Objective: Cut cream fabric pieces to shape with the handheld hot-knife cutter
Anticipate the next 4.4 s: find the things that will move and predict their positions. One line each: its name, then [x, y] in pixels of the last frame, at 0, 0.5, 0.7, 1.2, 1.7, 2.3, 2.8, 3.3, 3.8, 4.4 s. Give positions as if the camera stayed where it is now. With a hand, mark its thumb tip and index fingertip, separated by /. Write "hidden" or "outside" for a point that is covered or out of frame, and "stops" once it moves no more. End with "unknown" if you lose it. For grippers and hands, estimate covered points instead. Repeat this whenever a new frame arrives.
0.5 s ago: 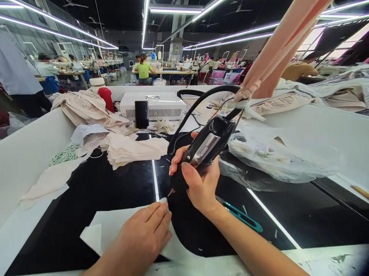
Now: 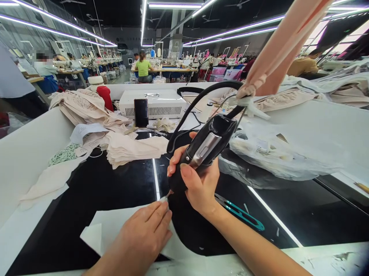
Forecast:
cream fabric piece: [134, 228] [131, 228] [130, 227] [130, 227] [131, 226] [131, 218] [132, 211] [133, 205] [116, 212] [115, 212]
black handheld hot-knife cutter: [203, 150] [203, 150] [204, 148] [201, 149] [196, 151] [201, 151] [212, 152] [224, 153] [228, 162] [216, 160]
left hand: [172, 226]/[172, 213] [169, 224]/[171, 213] [171, 224]/[172, 213] [172, 224]/[172, 213] [171, 223]/[171, 212] [177, 217]/[170, 209] unknown
right hand: [179, 162]/[190, 152] [178, 157]/[190, 154] [179, 159]/[190, 150] [175, 158]/[187, 152] [169, 163]/[185, 153] [169, 157]/[183, 137] unknown

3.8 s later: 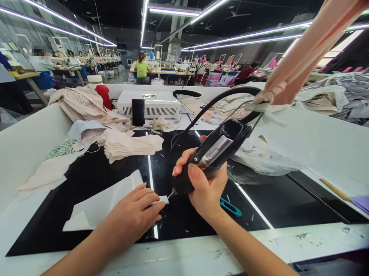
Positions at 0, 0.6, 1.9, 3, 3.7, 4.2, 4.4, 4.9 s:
black handheld hot-knife cutter: [212, 155] [203, 153] [202, 155] [222, 161] [202, 150] [203, 151] [213, 152] [218, 153]
right hand: [186, 162]/[198, 151] [178, 161]/[193, 155] [178, 162]/[192, 155] [194, 168]/[206, 150] [179, 157]/[190, 143] [179, 158]/[191, 145] [188, 157]/[202, 140] [190, 159]/[202, 146]

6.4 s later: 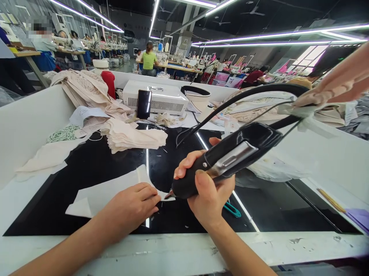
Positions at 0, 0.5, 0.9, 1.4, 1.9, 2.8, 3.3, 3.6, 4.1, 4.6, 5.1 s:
cream fabric piece: [113, 192] [113, 193] [113, 193] [136, 185] [134, 205] [131, 206] stops
black handheld hot-knife cutter: [228, 158] [234, 160] [233, 161] [216, 143] [207, 144] [202, 144] stops
left hand: [157, 205]/[161, 201] [157, 206]/[161, 202] [158, 206]/[160, 202] [144, 192]/[148, 192] [150, 189]/[160, 179] [146, 193]/[154, 184] [146, 193]/[151, 186] [146, 194]/[150, 186] [146, 195]/[151, 186] [146, 195]/[151, 185] [144, 194]/[157, 180]
right hand: [196, 167]/[210, 150] [198, 164]/[213, 151] [199, 166]/[214, 152] [193, 146]/[207, 142] [186, 146]/[198, 141] [185, 145]/[195, 141] [182, 146]/[192, 140] stops

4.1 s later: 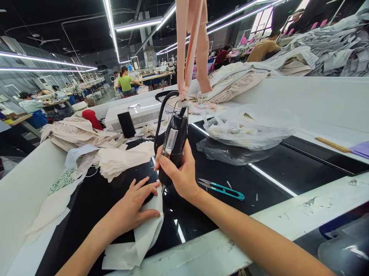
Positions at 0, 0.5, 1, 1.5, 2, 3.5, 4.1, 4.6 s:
black handheld hot-knife cutter: [174, 146] [172, 147] [173, 147] [173, 146] [170, 148] [172, 153] [172, 154] [173, 158]
left hand: [155, 212]/[156, 201] [155, 212]/[156, 200] [153, 212]/[160, 193] [155, 213]/[161, 193] [156, 213]/[162, 193] [152, 214]/[159, 201] stops
right hand: [157, 155]/[166, 145] [156, 157]/[165, 146] [156, 156]/[165, 147] [156, 154]/[165, 145] [153, 156]/[163, 149] [154, 163]/[163, 153] [153, 163]/[163, 155] [152, 170]/[162, 157]

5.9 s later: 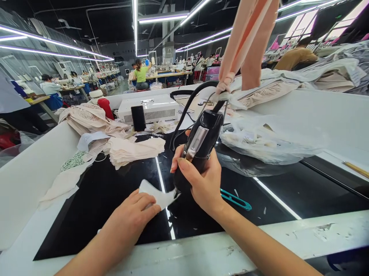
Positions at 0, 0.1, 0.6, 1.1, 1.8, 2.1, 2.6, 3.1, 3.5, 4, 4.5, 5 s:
cream fabric piece: [144, 201] [146, 203] [143, 210] [143, 215] [146, 216] [147, 216] [147, 216] [145, 215] [143, 215] [141, 216] [141, 215] [128, 215]
black handheld hot-knife cutter: [198, 149] [200, 150] [207, 169] [227, 174] [188, 140] [185, 142] [189, 143] [192, 145] [192, 148] [186, 151] [190, 154] [226, 167]
left hand: [144, 209]/[159, 211] [140, 209]/[157, 217] [152, 187]/[165, 188] [148, 193]/[160, 192] [151, 195]/[161, 192] [149, 195]/[161, 192] [150, 196]/[161, 193] [147, 194]/[160, 194] [156, 202]/[162, 205] [152, 207]/[162, 206] [151, 207]/[162, 206] [163, 215]/[169, 214]
right hand: [175, 156]/[186, 152] [176, 157]/[188, 152] [182, 178]/[188, 156] [197, 182]/[198, 159] [162, 145]/[171, 142] [159, 148]/[168, 143] [164, 149]/[173, 145] [165, 151]/[175, 145] [166, 155]/[175, 149] [160, 158]/[169, 152] [164, 162]/[174, 155] [192, 179]/[200, 156]

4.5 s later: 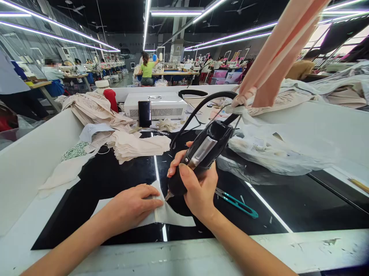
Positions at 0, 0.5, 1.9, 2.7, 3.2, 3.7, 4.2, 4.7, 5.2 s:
cream fabric piece: [143, 212] [130, 211] [128, 212] [126, 213] [134, 211] [151, 195] [136, 135] [140, 144] [144, 143]
black handheld hot-knife cutter: [200, 156] [244, 174] [217, 163] [204, 159] [220, 146] [251, 139] stops
left hand: [153, 205]/[164, 205] [166, 214]/[171, 214] [161, 218]/[170, 219] [160, 216]/[170, 216] [164, 204]/[167, 204] [159, 158]/[160, 163] [128, 119]/[126, 117] [131, 137]/[128, 135] [84, 158]/[80, 154]
right hand: [177, 162]/[187, 155] [210, 183]/[217, 160] [188, 173]/[198, 163] [181, 165]/[190, 156] [200, 156]/[210, 144] unknown

